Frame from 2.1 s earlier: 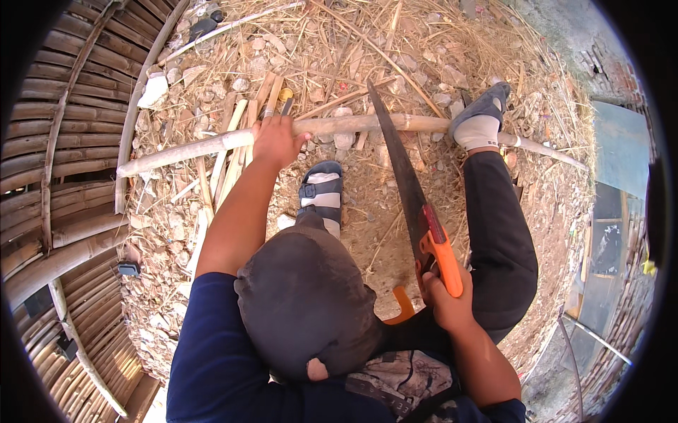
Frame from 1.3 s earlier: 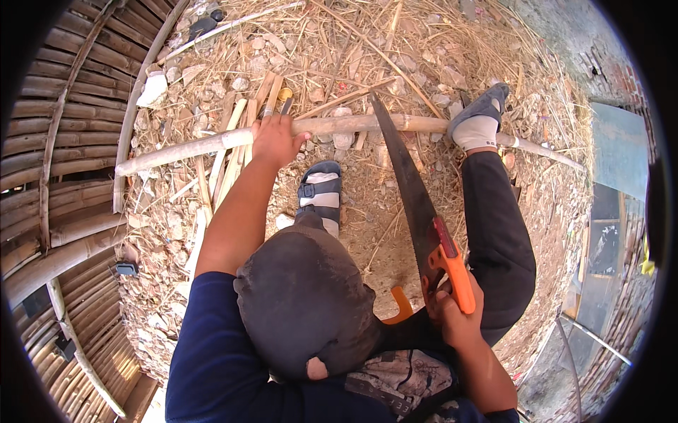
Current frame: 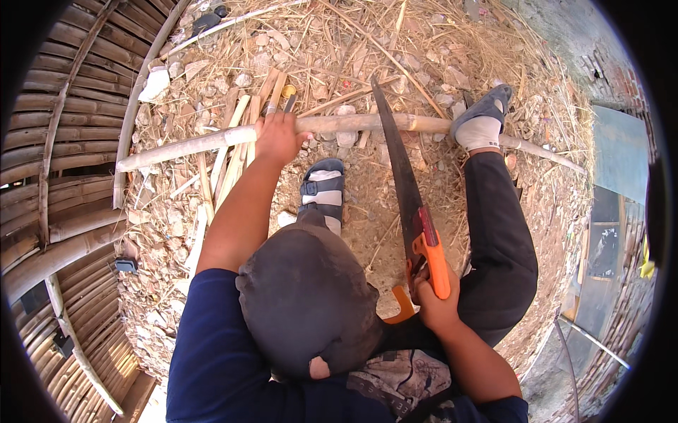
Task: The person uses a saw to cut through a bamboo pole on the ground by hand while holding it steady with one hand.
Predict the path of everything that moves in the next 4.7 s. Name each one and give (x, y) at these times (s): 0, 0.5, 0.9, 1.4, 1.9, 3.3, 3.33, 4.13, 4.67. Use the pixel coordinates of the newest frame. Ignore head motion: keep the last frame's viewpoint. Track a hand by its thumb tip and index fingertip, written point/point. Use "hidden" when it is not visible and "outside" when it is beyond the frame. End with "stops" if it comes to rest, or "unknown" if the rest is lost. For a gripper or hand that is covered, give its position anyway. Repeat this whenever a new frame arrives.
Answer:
hand saw with orange handle: (411, 203) (410, 206) (406, 191) (405, 182) (406, 180) (405, 153) (410, 152) (457, 215) (426, 207)
right hand: (418, 279)/(422, 277) (418, 284)/(416, 275) (415, 269)/(412, 259) (415, 257)/(417, 252) (417, 256)/(419, 251) (420, 225)/(422, 220) (427, 231)/(429, 226) (466, 317)/(469, 308) (441, 295)/(444, 291)

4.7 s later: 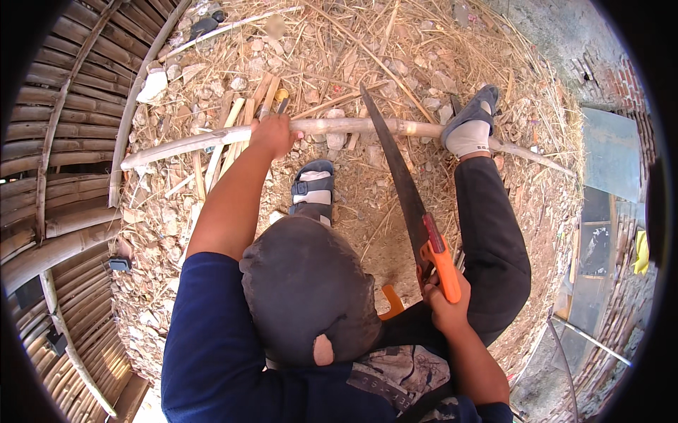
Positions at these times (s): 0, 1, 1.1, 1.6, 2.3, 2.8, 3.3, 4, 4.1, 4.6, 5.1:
hand saw with orange handle: (412, 205) (405, 191) (403, 191) (401, 198) (412, 195) (399, 189) (408, 195) (439, 198) (444, 204) (452, 214) (451, 208)
long bamboo pole: (341, 126) (343, 122) (342, 122) (340, 124) (339, 126) (340, 122) (338, 122) (386, 129) (386, 129) (387, 130) (370, 133)
right hand: (429, 289)/(431, 285) (418, 268)/(421, 264) (417, 269)/(420, 265) (416, 277)/(419, 272) (431, 281)/(434, 275) (412, 265)/(416, 261) (418, 273)/(424, 273) (436, 292)/(441, 283) (439, 294)/(445, 292) (442, 311)/(449, 310) (449, 300)/(456, 295)

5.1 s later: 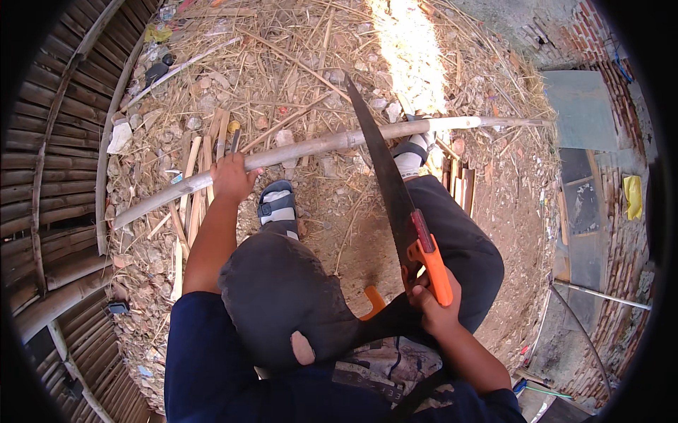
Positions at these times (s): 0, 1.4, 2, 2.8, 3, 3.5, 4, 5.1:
hand saw with orange handle: (398, 201) (341, 201) (333, 197) (342, 203) (331, 188) (329, 187) (340, 209) (323, 170)
long bamboo pole: (321, 145) (294, 142) (290, 143) stops
right hand: (414, 290)/(421, 283) (362, 275)/(362, 266) (355, 271)/(356, 265) (362, 275)/(363, 270) (355, 260)/(354, 255) (351, 259)/(349, 254) (352, 272)/(354, 266) (341, 236)/(343, 233)

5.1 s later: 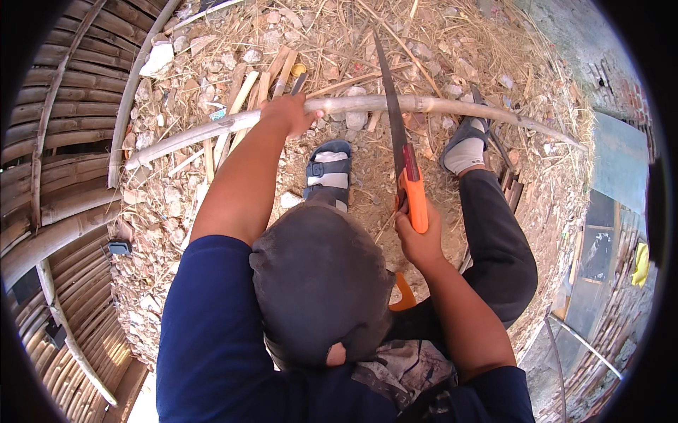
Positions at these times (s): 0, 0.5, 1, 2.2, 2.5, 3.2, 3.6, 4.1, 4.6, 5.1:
hand saw with orange handle: (400, 143) (474, 197) (441, 189) (415, 186) (400, 156) (410, 182) (419, 197) (412, 187) (407, 165) (407, 172)
right hand: (402, 218)/(405, 216) (469, 306)/(475, 298) (455, 282)/(460, 276) (416, 271)/(416, 260) (403, 237)/(402, 224) (407, 251)/(410, 244) (416, 269)/(417, 263) (411, 253)/(413, 248) (408, 247)/(407, 230) (410, 257)/(412, 249)

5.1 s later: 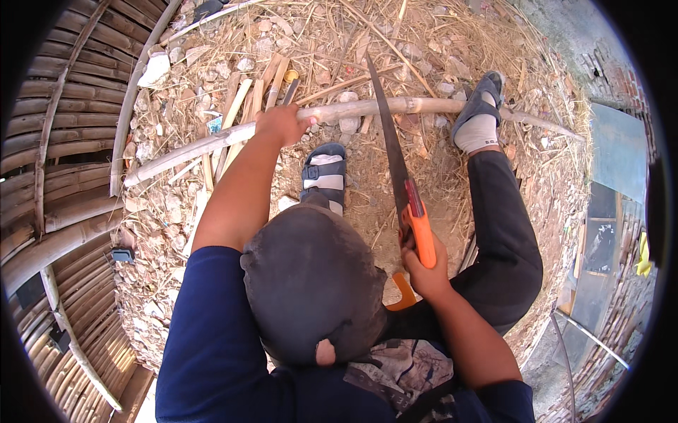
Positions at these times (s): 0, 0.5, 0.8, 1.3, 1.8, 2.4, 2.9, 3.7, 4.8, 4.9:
hand saw with orange handle: (399, 171) (365, 188) (414, 193) (402, 155) (395, 155) (408, 201) (411, 188) (430, 212) (391, 133) (388, 140)
left hand: (315, 119)/(294, 113) (314, 117)/(293, 111) (314, 119)/(293, 111) (313, 118)/(292, 112) (312, 119)/(291, 113) (316, 116)/(293, 113) (315, 114)/(293, 110) (305, 129)/(294, 114) (294, 131)/(291, 119) (292, 131)/(290, 119)
right hand: (406, 256)/(408, 248) (379, 276)/(382, 266) (426, 284)/(428, 280) (416, 240)/(418, 234) (401, 238)/(403, 234) (417, 273)/(416, 265) (421, 269)/(423, 264) (448, 300)/(450, 295) (411, 210)/(412, 209) (406, 206)/(407, 205)

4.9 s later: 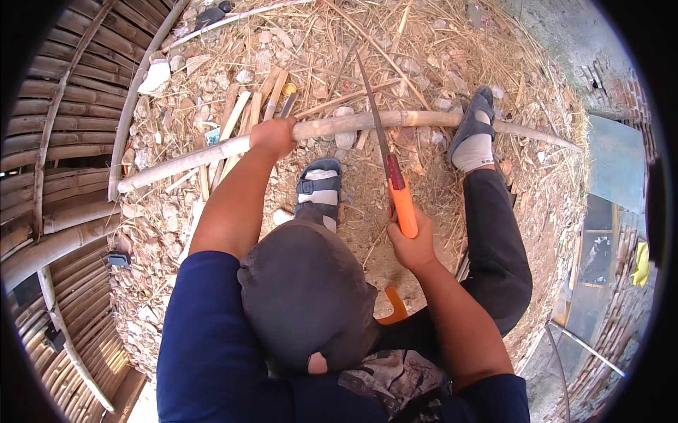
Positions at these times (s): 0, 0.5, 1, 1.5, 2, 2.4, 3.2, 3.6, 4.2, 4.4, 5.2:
hand saw with orange handle: (387, 154) (403, 209) (405, 170) (398, 140) (408, 180) (413, 191) (397, 180) (425, 214) (420, 204) (400, 138) (419, 167)
right hand: (402, 221)/(403, 220) (408, 293)/(411, 286) (421, 243)/(421, 239) (414, 201)/(417, 206) (422, 249)/(420, 247) (426, 264)/(426, 266) (409, 254)/(409, 249) (445, 290)/(444, 290) (433, 276)/(432, 275) (416, 206)/(417, 208) (443, 240)/(444, 238)

